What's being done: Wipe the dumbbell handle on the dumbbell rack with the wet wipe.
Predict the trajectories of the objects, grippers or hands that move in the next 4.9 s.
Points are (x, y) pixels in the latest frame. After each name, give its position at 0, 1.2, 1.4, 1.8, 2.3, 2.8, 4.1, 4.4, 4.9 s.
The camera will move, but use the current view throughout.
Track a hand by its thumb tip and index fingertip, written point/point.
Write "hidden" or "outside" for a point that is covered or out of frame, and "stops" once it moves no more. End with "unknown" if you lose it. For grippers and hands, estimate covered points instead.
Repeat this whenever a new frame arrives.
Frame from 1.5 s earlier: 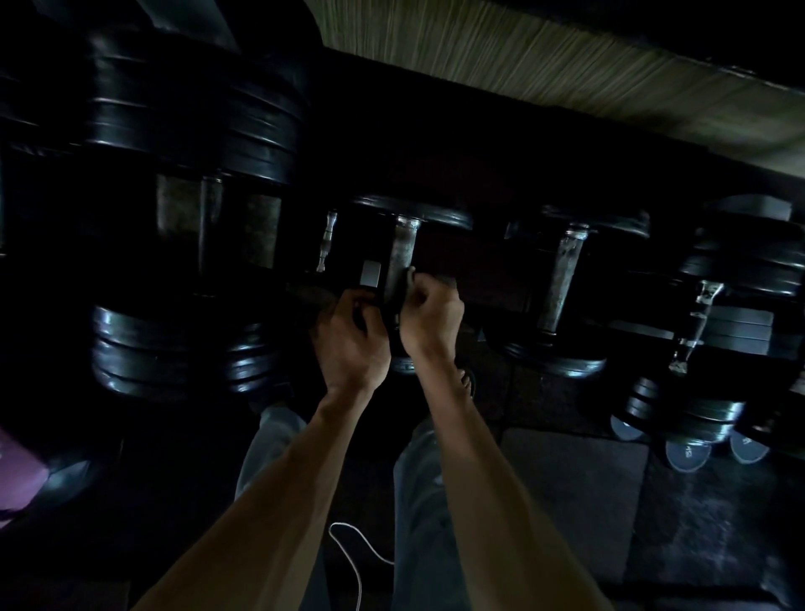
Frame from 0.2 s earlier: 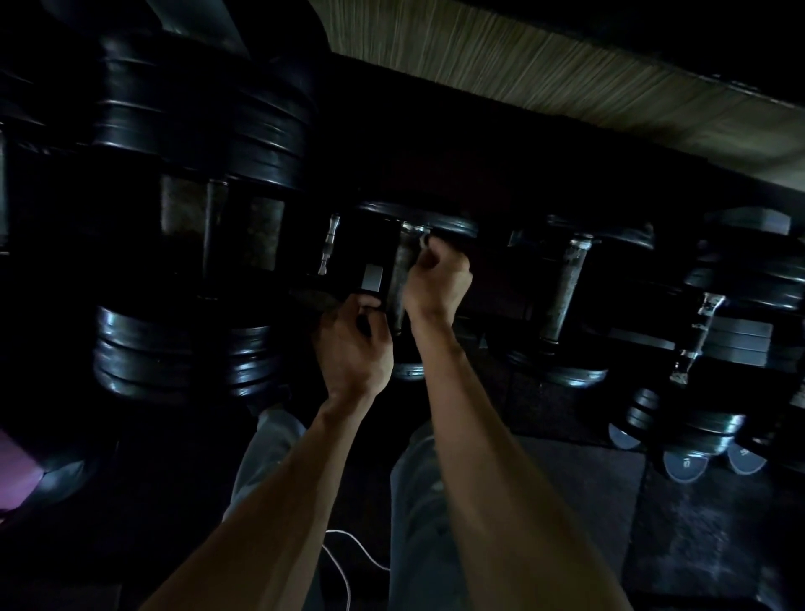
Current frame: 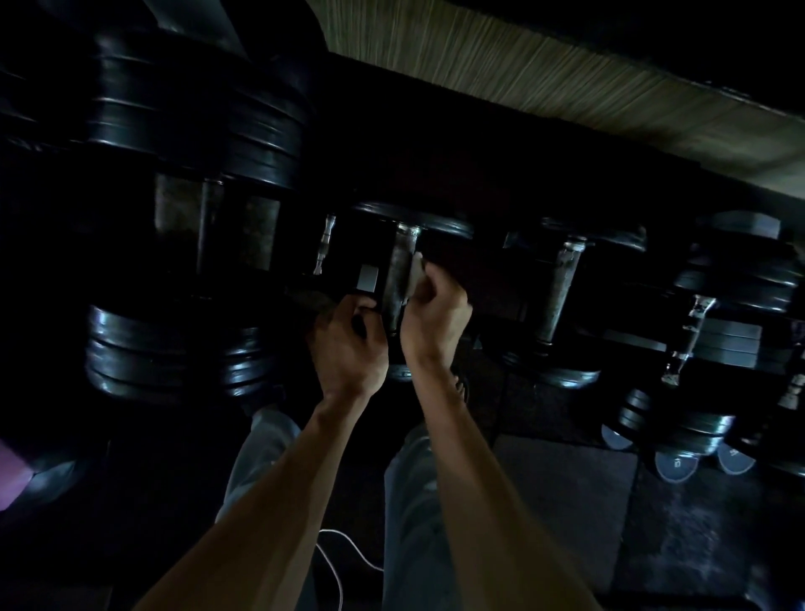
small white wet wipe: (415, 268) (401, 303) (404, 285) (405, 289) (397, 307) (405, 284) (394, 309) (397, 318) (372, 272)
left hand: (363, 308)/(378, 308) (364, 309)/(376, 314) (362, 312)/(372, 324) (358, 319)/(367, 317) (357, 319)/(365, 324) (358, 318)/(370, 320) (364, 319)/(367, 310) (390, 330)/(391, 304) (359, 261)/(362, 266)
right hand: (426, 268)/(411, 291) (400, 309)/(393, 335) (414, 288)/(397, 307) (414, 298)/(396, 315) (403, 312)/(390, 331) (422, 302)/(400, 310) (397, 310)/(389, 309) (411, 322)/(402, 312) (412, 326)/(412, 307)

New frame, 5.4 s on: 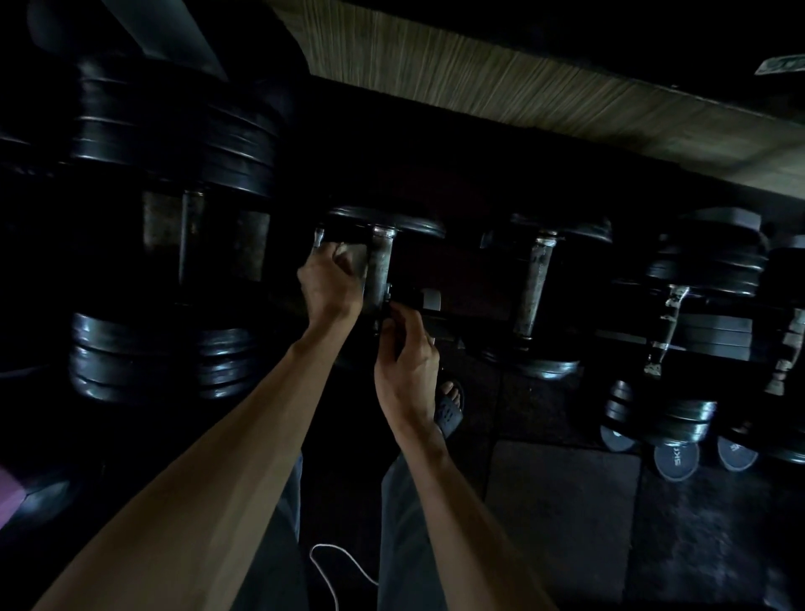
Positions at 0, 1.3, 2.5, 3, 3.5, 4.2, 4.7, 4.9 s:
small white wet wipe: (355, 258) (371, 244) (368, 298) (364, 303) (359, 306) (531, 355) (552, 314) (571, 316)
left hand: (336, 258)/(349, 262) (378, 248)/(378, 250) (371, 291)/(367, 298) (369, 300)/(359, 304) (364, 310)/(356, 315) (515, 334)/(515, 331) (510, 310)/(511, 304) (507, 315)/(509, 305)
right hand: (392, 321)/(389, 304) (386, 337)/(374, 346) (391, 338)/(380, 352) (393, 339)/(380, 349) (386, 341)/(375, 348) (541, 347)/(542, 344) (556, 302)/(551, 331) (574, 302)/(572, 334)

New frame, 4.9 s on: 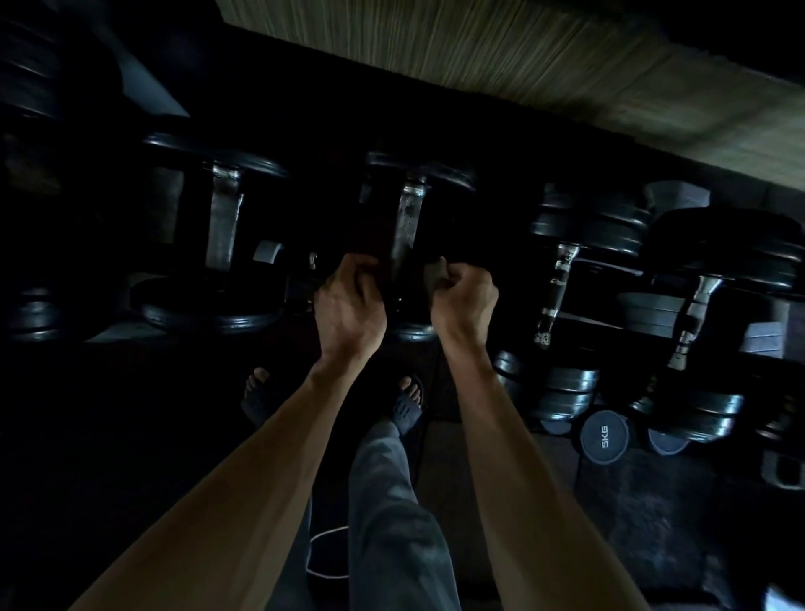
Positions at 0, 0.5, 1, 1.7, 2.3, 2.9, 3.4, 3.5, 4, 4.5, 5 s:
small white wet wipe: (436, 273) (412, 267) (411, 264) (411, 259) (419, 225) (422, 199) (418, 208) (414, 226) (410, 247) (402, 266) (390, 286)
left hand: (357, 269)/(373, 261) (367, 271)/(374, 288) (366, 272)/(373, 290) (368, 267)/(376, 290) (362, 272)/(378, 282) (363, 272)/(381, 282) (362, 271)/(381, 279) (361, 271)/(380, 282) (364, 271)/(373, 291) (357, 271)/(370, 287) (368, 277)/(374, 271)
right hand: (443, 258)/(436, 293) (422, 275)/(408, 285) (418, 271)/(405, 283) (420, 274)/(402, 286) (424, 240)/(407, 253) (430, 202)/(411, 219) (420, 229)/(402, 240) (411, 244)/(397, 243) (427, 265)/(406, 275) (417, 283)/(402, 302) (396, 284)/(390, 283)

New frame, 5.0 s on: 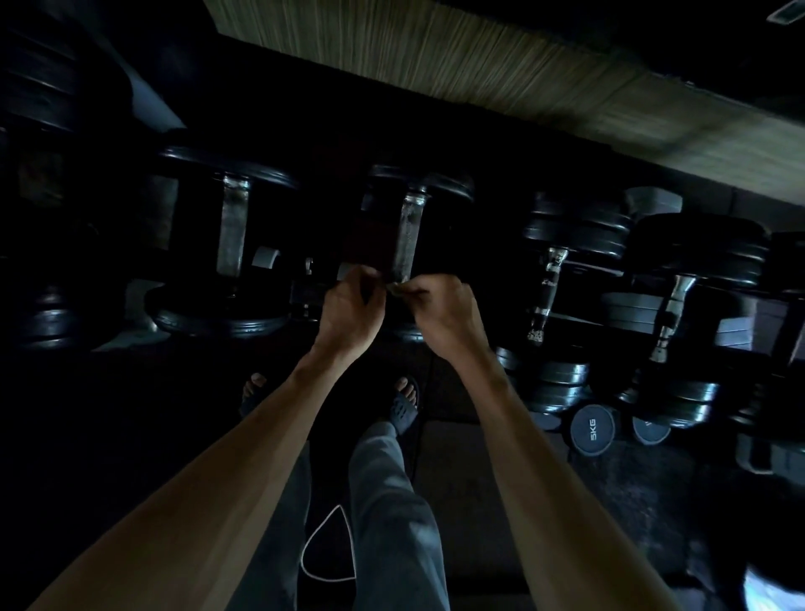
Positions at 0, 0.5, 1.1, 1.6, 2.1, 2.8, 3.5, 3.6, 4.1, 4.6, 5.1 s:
small white wet wipe: (395, 290) (400, 290) (394, 207) (401, 205) (404, 207) (397, 211) (405, 218) (406, 227) (395, 239) (398, 257) (393, 267)
left hand: (374, 282)/(379, 276) (394, 294)/(391, 286) (399, 204)/(410, 211) (397, 213)/(403, 212) (399, 202)/(403, 205) (393, 206)/(394, 209) (410, 222)/(411, 233) (417, 235)/(413, 234) (398, 232)/(393, 239) (403, 260)/(399, 266) (397, 261)/(390, 264)
right hand: (401, 287)/(395, 287) (420, 290)/(426, 274) (427, 305)/(409, 305) (433, 302)/(408, 307) (434, 306)/(411, 312) (434, 305)/(407, 312) (433, 308)/(411, 319) (436, 307)/(413, 316) (429, 313)/(411, 321) (438, 308)/(415, 318) (439, 305)/(421, 302)

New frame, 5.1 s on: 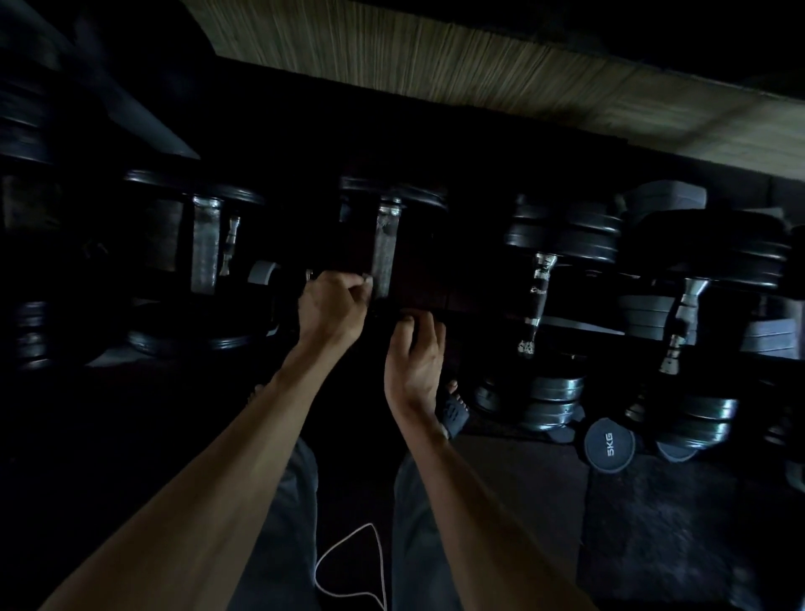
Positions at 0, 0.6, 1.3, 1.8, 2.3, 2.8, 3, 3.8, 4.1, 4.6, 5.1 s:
small white wet wipe: (366, 280) (407, 301) (564, 363) (550, 323) (549, 325) (546, 319) (549, 325) (557, 301) (558, 287) (560, 271) (560, 271)
left hand: (367, 274)/(364, 276) (405, 303)/(405, 299) (512, 367)/(514, 351) (519, 345)/(514, 331) (517, 347)/(518, 336) (515, 346)/(518, 337) (515, 347)/(519, 336) (517, 347)/(521, 337) (520, 348)/(525, 342) (523, 350)/(528, 347) (525, 349)/(531, 351)
right hand: (408, 319)/(396, 315) (404, 322)/(427, 276) (579, 373)/(570, 363) (556, 323)/(540, 333) (549, 330)/(545, 348) (547, 316)/(540, 334) (548, 316)/(537, 336) (562, 306)/(548, 320) (558, 291)/(547, 307) (563, 277)/(551, 292) (562, 277)/(546, 289)

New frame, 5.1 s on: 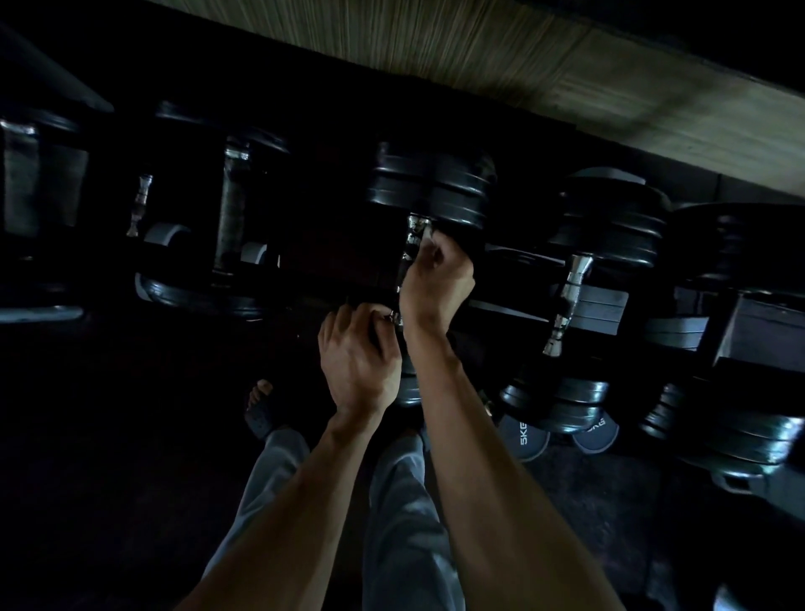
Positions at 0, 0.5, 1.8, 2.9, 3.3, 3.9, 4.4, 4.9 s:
small white wet wipe: (426, 234) (420, 237) (410, 226) (408, 237) (404, 243) (388, 262) (386, 274) (386, 282)
left hand: (377, 316)/(392, 320) (375, 317)/(392, 320) (405, 238)/(432, 254) (401, 237)/(401, 264) (403, 257)/(407, 273) (386, 264)/(392, 275) (386, 273)/(385, 278) (387, 284)/(385, 300)
right hand: (430, 242)/(411, 254) (422, 247)/(411, 248) (438, 314)/(415, 306) (443, 321)/(429, 311) (442, 326)/(422, 318) stops

